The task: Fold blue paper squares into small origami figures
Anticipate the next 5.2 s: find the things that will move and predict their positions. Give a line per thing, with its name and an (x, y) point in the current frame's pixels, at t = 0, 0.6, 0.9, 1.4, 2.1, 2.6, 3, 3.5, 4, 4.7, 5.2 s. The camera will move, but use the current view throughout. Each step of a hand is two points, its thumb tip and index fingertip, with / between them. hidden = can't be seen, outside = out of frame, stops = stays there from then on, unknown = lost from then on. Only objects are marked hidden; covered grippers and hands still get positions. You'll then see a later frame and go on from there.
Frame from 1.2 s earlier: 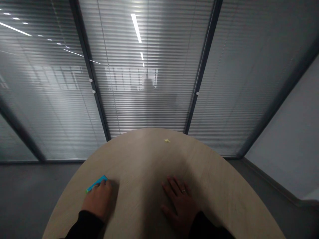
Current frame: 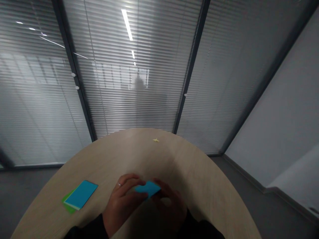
blue paper square: (148, 189) (147, 188) (146, 191) (147, 194) (148, 196) (149, 199) (149, 200) (146, 196) (145, 196) (145, 192) (146, 190)
left hand: (143, 195)/(146, 198) (143, 202)/(144, 179) (146, 202)/(145, 179) (147, 198)/(149, 189) (149, 198)/(150, 192) (148, 200)/(150, 194) (149, 200)/(151, 195) (142, 186)/(142, 180) (139, 185)/(140, 185) (148, 192)/(149, 198) (150, 196)/(153, 198)
right hand: (154, 196)/(152, 181) (153, 197)/(152, 197) (152, 199)/(152, 198) (152, 199)/(152, 187) (151, 195)/(151, 195) (152, 193)/(152, 197) (152, 194)/(153, 197) (152, 195)/(154, 198) (151, 195)/(153, 199) (151, 193)/(153, 197) (152, 192)/(154, 196)

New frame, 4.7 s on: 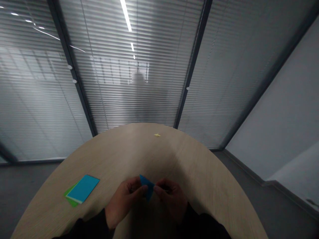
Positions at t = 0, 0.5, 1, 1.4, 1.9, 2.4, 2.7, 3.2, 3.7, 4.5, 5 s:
blue paper square: (148, 187) (148, 184) (150, 182) (151, 181) (150, 180) (148, 182) (148, 184) (146, 185) (146, 186) (146, 186) (149, 183)
left hand: (150, 186)/(151, 192) (152, 190)/(155, 192) (152, 193)/(154, 194) (153, 196)/(154, 198) (150, 188)/(149, 198) (146, 176)/(147, 184) (145, 172)/(145, 182) (144, 173)/(144, 182) (145, 173)/(146, 179) (144, 171)/(146, 178) (147, 173)/(146, 183)
right hand: (153, 187)/(155, 191) (154, 186)/(156, 190) (157, 183)/(157, 187) (158, 181)/(159, 185) (157, 183)/(157, 187) (155, 184)/(156, 187) (154, 184)/(155, 188) (151, 189)/(152, 194) (151, 190)/(153, 195) (151, 191)/(154, 196) (153, 187)/(155, 193)

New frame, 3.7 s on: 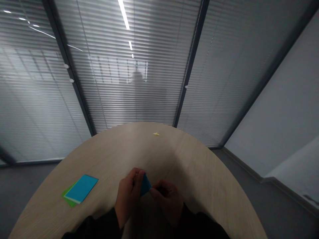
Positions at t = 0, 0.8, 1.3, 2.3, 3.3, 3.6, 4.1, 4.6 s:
blue paper square: (145, 185) (145, 185) (148, 182) (152, 176) (155, 174) (154, 177) (151, 181) (150, 180)
left hand: (143, 172)/(145, 178) (143, 170)/(145, 177) (145, 172)/(145, 182) (148, 176)/(144, 189) (148, 179)/(148, 182) (151, 187)/(151, 175) (148, 179)/(147, 169) (141, 182)/(147, 178)
right hand: (150, 189)/(152, 194) (150, 189)/(153, 194) (152, 186)/(154, 191) (157, 179)/(159, 184) (158, 177)/(157, 182) (154, 182)/(156, 187) (156, 180)/(159, 184) (160, 186)/(153, 179)

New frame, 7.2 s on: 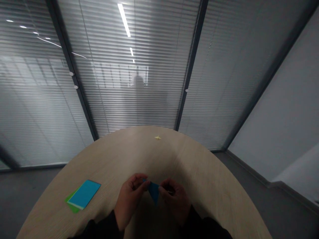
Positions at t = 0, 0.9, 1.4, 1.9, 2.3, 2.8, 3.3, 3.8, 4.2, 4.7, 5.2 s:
blue paper square: (154, 191) (153, 189) (154, 186) (154, 185) (156, 181) (156, 180) (158, 178) (159, 179) (154, 184) (151, 189) (149, 192)
left hand: (150, 181)/(148, 178) (149, 177)/(151, 183) (155, 184)/(157, 191) (157, 186)/(161, 192) (159, 191)/(161, 195) (160, 194)/(159, 198) (159, 189)/(158, 201) (158, 191)/(158, 203) (154, 182)/(154, 194) (150, 180)/(149, 191) (148, 180)/(149, 187)
right hand: (159, 187)/(160, 190) (159, 186)/(161, 189) (160, 185)/(161, 189) (160, 183)/(162, 187) (162, 181)/(163, 184) (164, 180)/(164, 183) (165, 179)/(165, 183) (166, 179)/(166, 185) (161, 183)/(162, 189) (154, 191)/(156, 195) (152, 199)/(153, 202)

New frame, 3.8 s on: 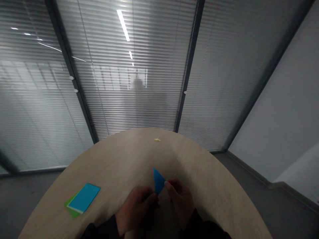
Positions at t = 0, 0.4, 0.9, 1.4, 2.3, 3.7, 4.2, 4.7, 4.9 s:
blue paper square: (159, 181) (154, 186) (151, 192) (149, 194) (151, 192) (162, 191) (159, 190) (154, 186) (155, 185)
left hand: (158, 193)/(158, 206) (153, 184)/(154, 197) (150, 183)/(149, 194) (148, 182)/(149, 189) (150, 183)/(148, 194) (151, 186)/(152, 199) (152, 186)/(152, 185) (149, 183)/(148, 178) (151, 187)/(150, 178)
right hand: (165, 181)/(166, 187) (161, 186)/(162, 191) (154, 194)/(156, 198) (152, 202)/(153, 205) (153, 200)/(156, 204) (168, 179)/(164, 183) (167, 182)/(163, 182) (160, 189)/(159, 186) (161, 189)/(160, 181)

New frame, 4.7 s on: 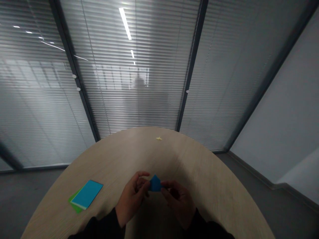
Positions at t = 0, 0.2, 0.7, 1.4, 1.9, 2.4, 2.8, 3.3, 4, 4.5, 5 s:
left hand: (150, 181)/(150, 176) (153, 185)/(152, 176) (152, 185)/(153, 181) (150, 183)/(152, 178) (151, 190)/(154, 185) (153, 192)/(154, 187) (151, 187)/(149, 189) (155, 190)/(151, 178) (155, 188)/(155, 183) (155, 186)/(154, 182) (153, 185)/(154, 182)
right hand: (162, 187)/(160, 185) (163, 187)/(161, 180) (161, 188)/(161, 186) (160, 197)/(155, 188) (166, 195)/(159, 177) (165, 191)/(160, 180) (159, 198)/(156, 189) (159, 194)/(162, 191) (160, 186)/(162, 187) stops

